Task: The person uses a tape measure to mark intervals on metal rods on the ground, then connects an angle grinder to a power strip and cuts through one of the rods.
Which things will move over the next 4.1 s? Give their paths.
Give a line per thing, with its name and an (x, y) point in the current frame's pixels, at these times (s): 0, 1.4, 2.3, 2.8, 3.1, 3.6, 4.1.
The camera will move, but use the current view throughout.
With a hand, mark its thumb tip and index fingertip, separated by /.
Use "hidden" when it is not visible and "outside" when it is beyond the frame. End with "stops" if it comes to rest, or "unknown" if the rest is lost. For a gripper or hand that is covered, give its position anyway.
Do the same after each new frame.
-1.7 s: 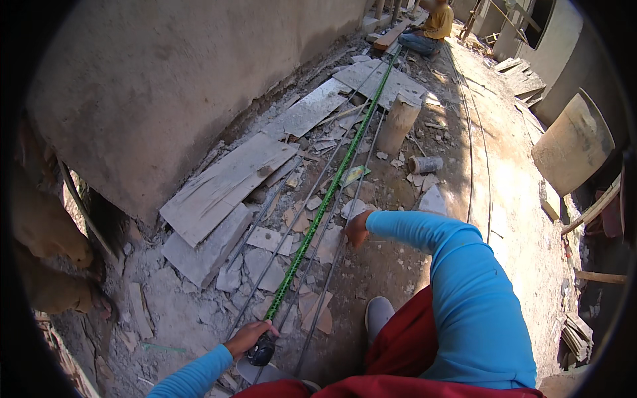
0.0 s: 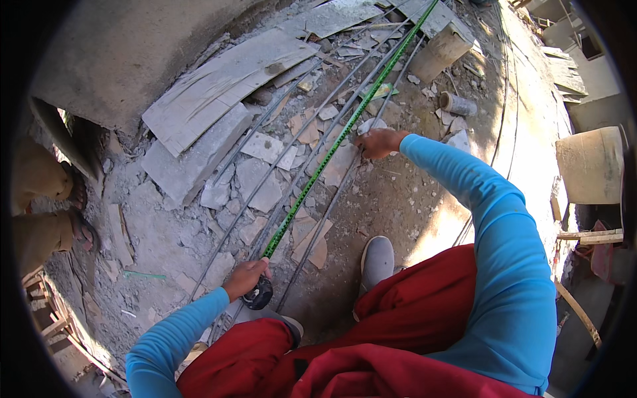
left hand: (266, 259)/(268, 277) (262, 270)/(258, 288) stops
right hand: (365, 156)/(357, 145) (369, 150)/(360, 141) (362, 146)/(366, 146) (362, 147)/(368, 147) (370, 146)/(372, 143) (381, 131)/(384, 130) (378, 159)/(381, 151)

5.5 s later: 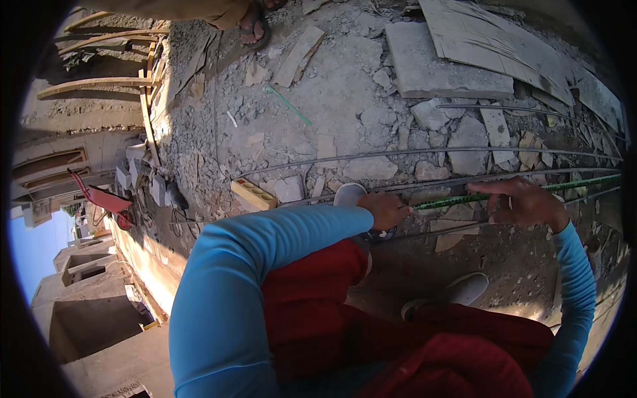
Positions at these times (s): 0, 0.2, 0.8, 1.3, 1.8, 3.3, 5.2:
right hand: (501, 220)/(481, 185) (515, 210)/(506, 190) (526, 182)/(527, 182) (536, 194)/(530, 187) (538, 206)/(534, 184) (547, 227)/(547, 192) (519, 168)/(526, 167)

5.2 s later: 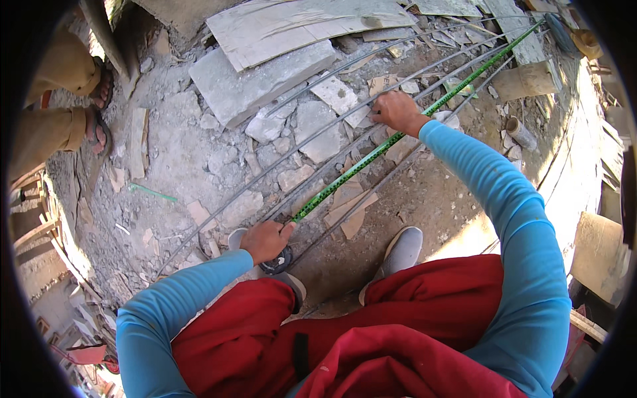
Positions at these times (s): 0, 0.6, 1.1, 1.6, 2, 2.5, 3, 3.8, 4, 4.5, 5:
tape measure with black case and green blade: (276, 259) (276, 259) (275, 251) (275, 242) (274, 235) (268, 242) (269, 246) (270, 255) (271, 257) stops
small white chalk piece: hidden hidden hidden hidden hidden hidden hidden (389, 83) (395, 88) (397, 103) (390, 117)
left hand: (293, 224)/(281, 242) (293, 226)/(281, 240) (292, 221)/(282, 235) (286, 211)/(281, 214) (286, 217)/(279, 223) (285, 218)/(276, 230) (287, 218)/(278, 233) (287, 223)/(277, 240) (288, 225)/(279, 241) stops
right hand: (374, 117)/(381, 111) (377, 112)/(379, 107) (375, 101)/(385, 105) (364, 93)/(373, 99) (373, 90)/(383, 97) (374, 98)/(379, 101) (371, 103)/(381, 106) (384, 86)/(384, 89) (394, 90)/(393, 92) (393, 107)/(395, 107) (388, 125)/(389, 121)

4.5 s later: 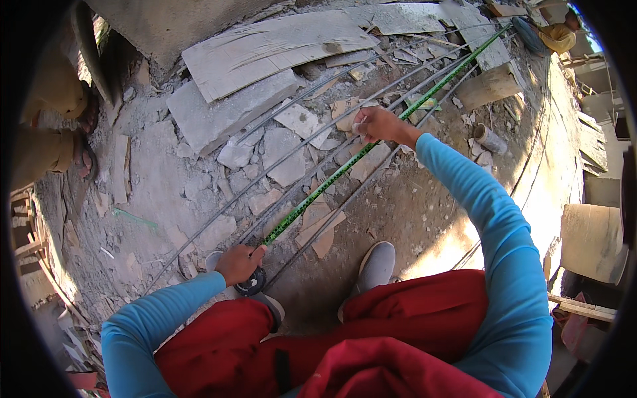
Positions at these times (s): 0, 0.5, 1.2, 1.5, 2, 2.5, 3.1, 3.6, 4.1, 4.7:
small white chalk piece: (359, 123) (353, 138) (352, 134) (353, 140) (357, 142) (356, 142) (357, 142) (361, 143) (359, 149) (357, 148)
right hand: (356, 128)/(358, 128) (351, 145)/(352, 141) (353, 140)/(351, 135) (355, 146)/(352, 142) (358, 150)/(357, 146) (358, 149)/(354, 144) (357, 149)/(356, 143) (362, 152)/(363, 148) stops

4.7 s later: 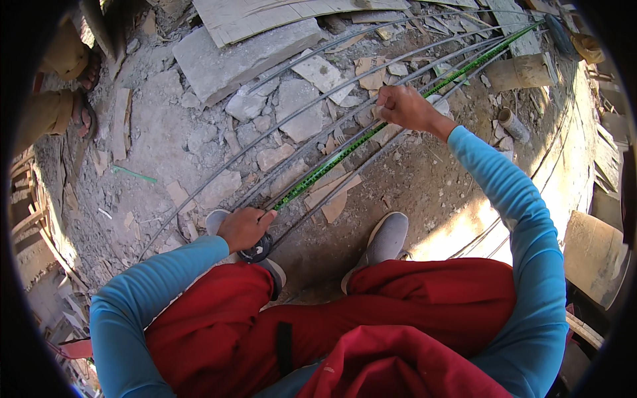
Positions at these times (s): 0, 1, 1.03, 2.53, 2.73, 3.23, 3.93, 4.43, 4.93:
small white chalk piece: (380, 108) (382, 107) (383, 107) (381, 102) (379, 105) (382, 108) (381, 102) (405, 83) (412, 61)
right hand: (383, 113)/(386, 107) (383, 118)/(383, 112) (384, 119)/(384, 113) (382, 113)/(381, 108) (380, 112)/(381, 107) (383, 116)/(383, 111) (382, 112)/(382, 107) (401, 90)/(403, 85) (409, 65)/(409, 58)

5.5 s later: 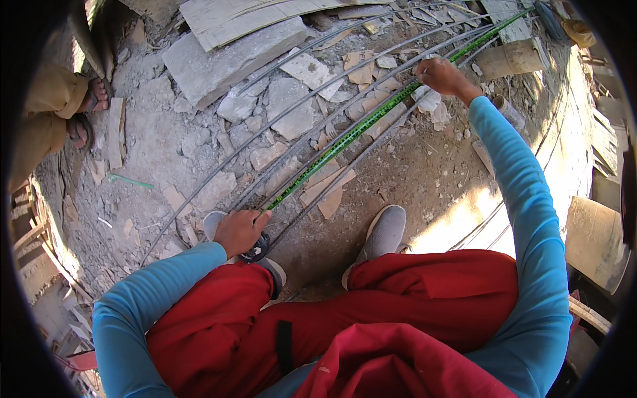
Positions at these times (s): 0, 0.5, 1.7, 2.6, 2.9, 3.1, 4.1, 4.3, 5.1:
small white chalk piece: (423, 72) (420, 74) (418, 75) (393, 88) (392, 88) (392, 88) (369, 98) stops
right hand: (423, 74)/(419, 73) (420, 76)/(419, 73) (420, 75)/(417, 73) (395, 96)/(392, 93) (395, 96)/(392, 94) (393, 96)/(392, 93) (371, 104)/(369, 100) stops

